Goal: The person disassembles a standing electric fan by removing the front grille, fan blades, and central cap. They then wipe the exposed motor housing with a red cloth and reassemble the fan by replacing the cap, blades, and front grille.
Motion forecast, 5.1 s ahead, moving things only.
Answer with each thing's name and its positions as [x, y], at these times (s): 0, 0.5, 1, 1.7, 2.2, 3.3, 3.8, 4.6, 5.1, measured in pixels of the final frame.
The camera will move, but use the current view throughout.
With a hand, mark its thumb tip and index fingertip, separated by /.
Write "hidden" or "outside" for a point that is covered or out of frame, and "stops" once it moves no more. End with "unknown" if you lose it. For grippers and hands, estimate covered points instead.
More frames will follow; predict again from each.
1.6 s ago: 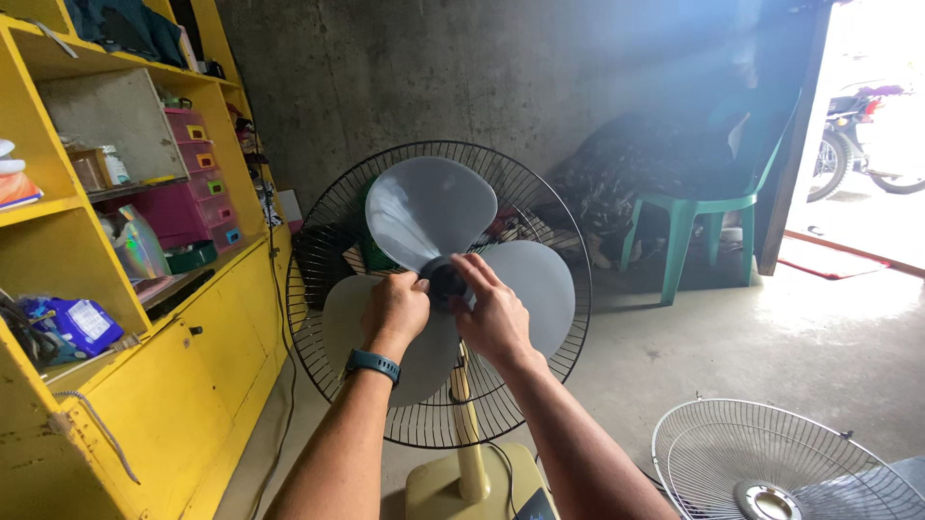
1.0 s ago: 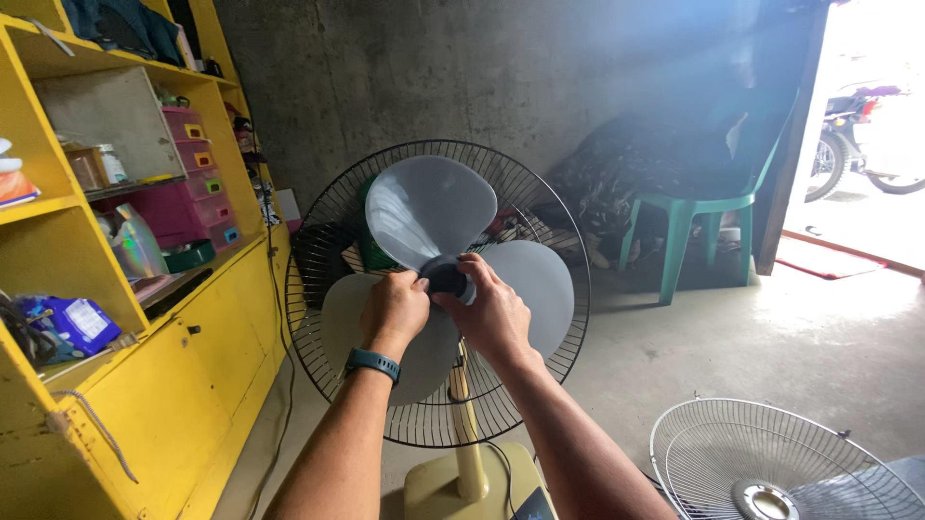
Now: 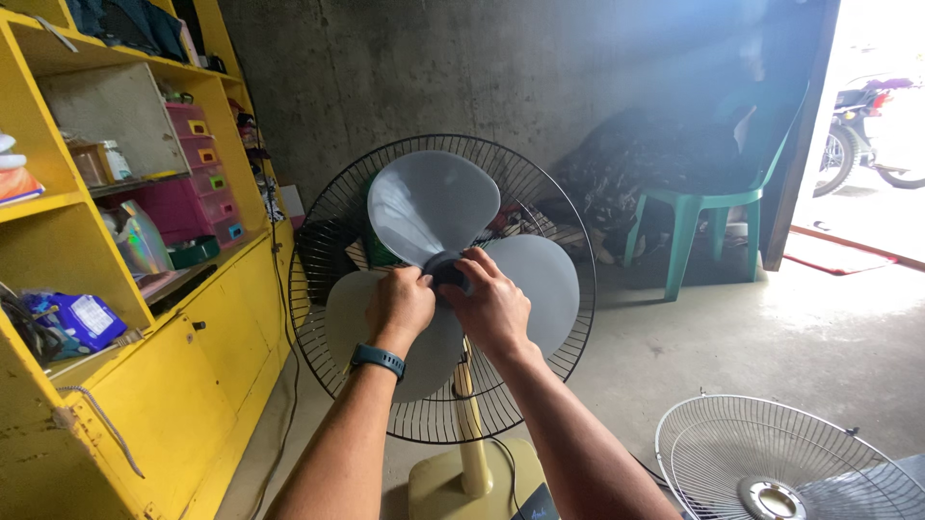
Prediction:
gray three-blade fan propeller: [444, 263] [443, 263] [442, 262] [440, 263] [439, 264] [441, 267] [548, 319] stops
left hand: [427, 278]/[424, 288] [427, 277]/[422, 288] [426, 276]/[423, 286] [425, 277]/[422, 285] [426, 279]/[423, 288] [419, 279]/[409, 276] [468, 342]/[462, 334] [636, 444]/[637, 441] [720, 484]/[718, 478]
right hand: [442, 289]/[453, 265] [442, 294]/[461, 263] [442, 288]/[456, 261] [438, 284]/[453, 260] [441, 288]/[452, 266] [446, 295]/[458, 266] [489, 369]/[500, 340] [643, 461]/[644, 441] [729, 500]/[730, 478]

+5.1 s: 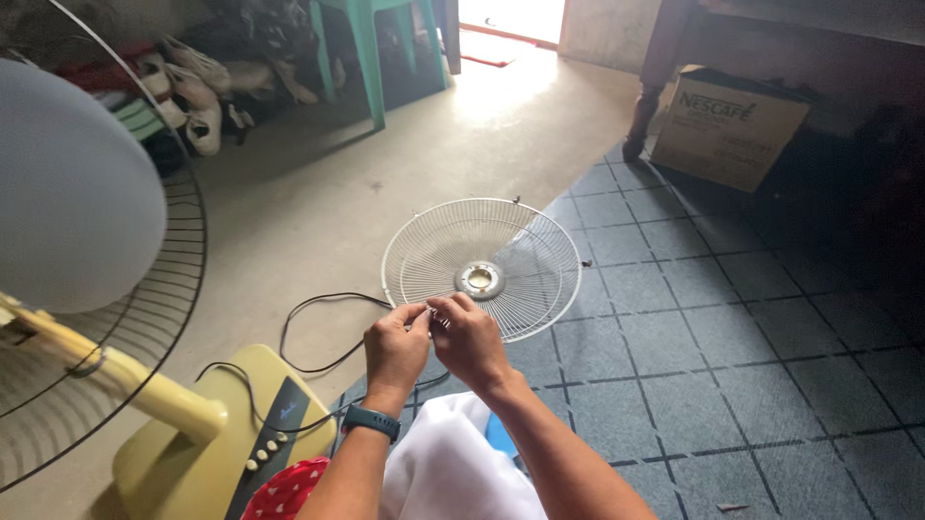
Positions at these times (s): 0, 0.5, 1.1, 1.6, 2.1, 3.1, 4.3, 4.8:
left hand: [425, 310]/[424, 304] [439, 322]/[418, 316] [451, 329]/[416, 325] [449, 334]/[449, 336] [447, 337]/[451, 338] [437, 336]/[441, 338] stops
right hand: [432, 321]/[429, 302] [483, 341]/[491, 320] [475, 348]/[492, 331] [483, 350]/[491, 343] [482, 349]/[489, 343] [474, 346]/[482, 340] [476, 347]/[482, 345] [466, 356]/[478, 354]

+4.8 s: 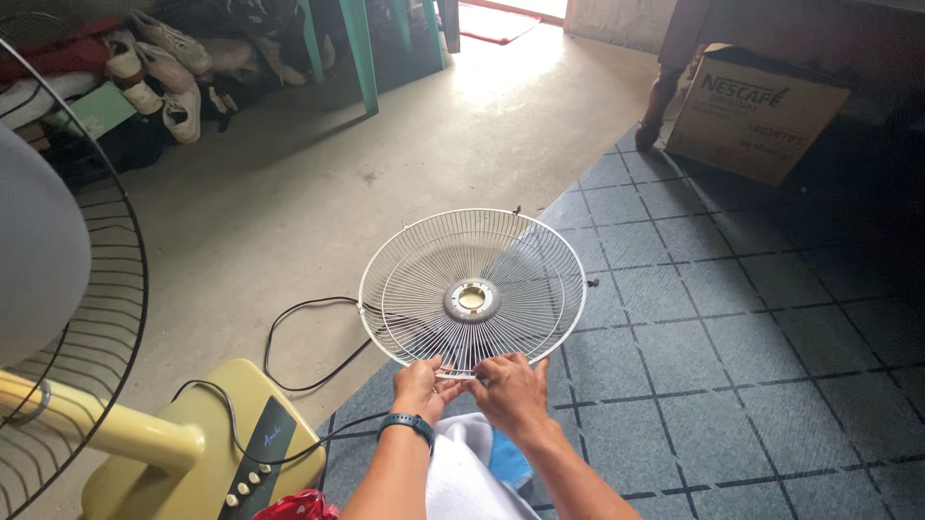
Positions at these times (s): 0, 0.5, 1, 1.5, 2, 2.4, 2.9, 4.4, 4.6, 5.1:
white wire front grille: [471, 295] [451, 327] [429, 320] [414, 320] [277, 489] [338, 412] [458, 320] [451, 330] [437, 339] [437, 339]
left hand: [436, 358]/[442, 359] [415, 380]/[413, 375] [389, 382]/[370, 351] [329, 355]/[315, 322] [207, 473]/[195, 418] [250, 422]/[233, 372] [381, 370]/[368, 338] [384, 368]/[378, 367] [328, 383]/[318, 379] [180, 399]/[114, 418]
right hand: [466, 383]/[479, 379] [444, 405]/[458, 389] [423, 421]/[431, 406] [412, 391]/[444, 325] [325, 439]/[363, 342] [345, 402]/[388, 319] [451, 385]/[468, 328] [422, 383]/[436, 344] [360, 389]/[368, 352] [296, 504]/[240, 467]

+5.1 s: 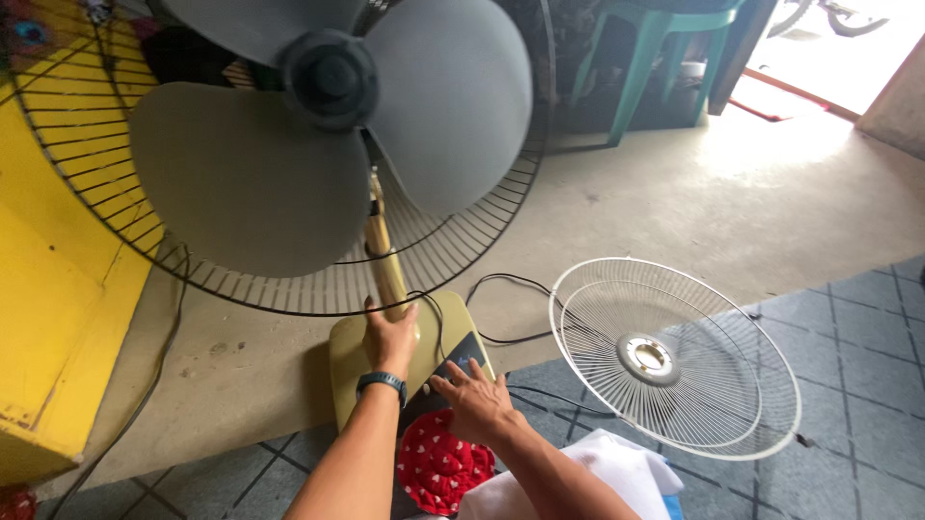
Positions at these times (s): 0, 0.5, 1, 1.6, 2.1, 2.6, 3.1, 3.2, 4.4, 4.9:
gray three-blade fan propeller: [328, 77] [328, 77] [328, 77] [328, 77] [328, 77] [328, 77] [328, 77] [328, 77] [352, 68] [352, 69]
standing fan with beige base and black rear grille: [383, 257] [383, 253] [386, 248] [391, 237] [391, 237] [388, 251] [388, 253] [386, 256] [385, 260] [389, 263]
left hand: [415, 304]/[369, 297] [411, 281]/[381, 277] [410, 278]/[387, 277] [413, 267]/[387, 259] [403, 273]/[366, 257] [379, 286]/[347, 262] [326, 261]/[301, 240] [324, 258]/[316, 236] [330, 263]/[329, 241] [321, 267]/[322, 260]
right hand: [463, 428]/[433, 376] [489, 417]/[444, 369] [490, 416]/[445, 369] [490, 392]/[444, 352] [485, 391]/[451, 339] [430, 327]/[439, 268] [385, 229]/[409, 208] [380, 201]/[404, 188] [373, 180]/[365, 180] [370, 176]/[374, 182]

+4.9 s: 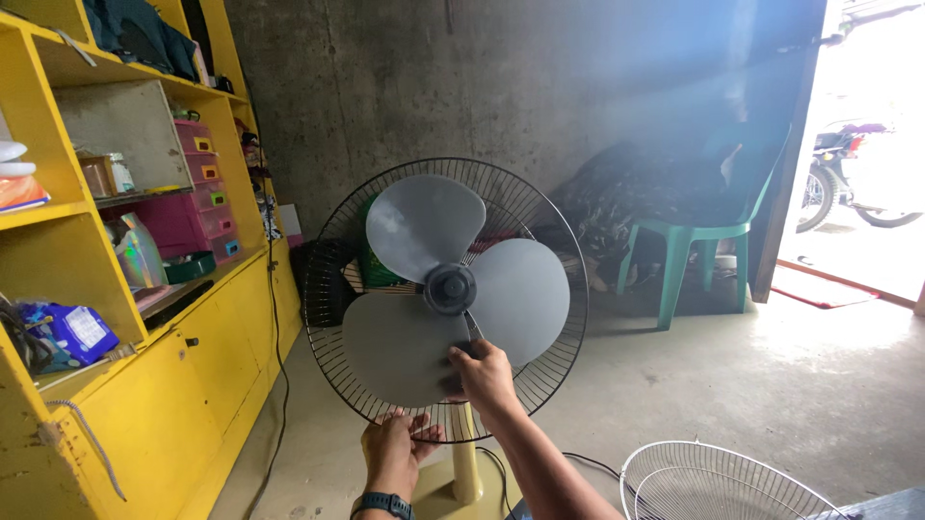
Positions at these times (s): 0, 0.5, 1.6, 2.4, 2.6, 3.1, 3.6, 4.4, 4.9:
black fan blade cap: [454, 287] [454, 287] [440, 288] [433, 289] [437, 290] [443, 285] stops
gray three-blade fan propeller: [449, 283] [447, 281] [437, 277] [430, 280] [433, 281] [437, 278] stops
left hand: [405, 418]/[406, 411] [394, 413]/[401, 436] [418, 272]/[414, 285] [409, 279]/[415, 291] [409, 281]/[416, 290] [408, 284]/[418, 293] [410, 281]/[416, 290] stops
right hand: [452, 347]/[453, 351] [457, 343]/[455, 346] [438, 298]/[454, 285] [444, 306]/[451, 282] [443, 301]/[454, 282] [434, 293]/[462, 268] [440, 304]/[471, 300] [438, 302]/[469, 295] [440, 293]/[466, 285]

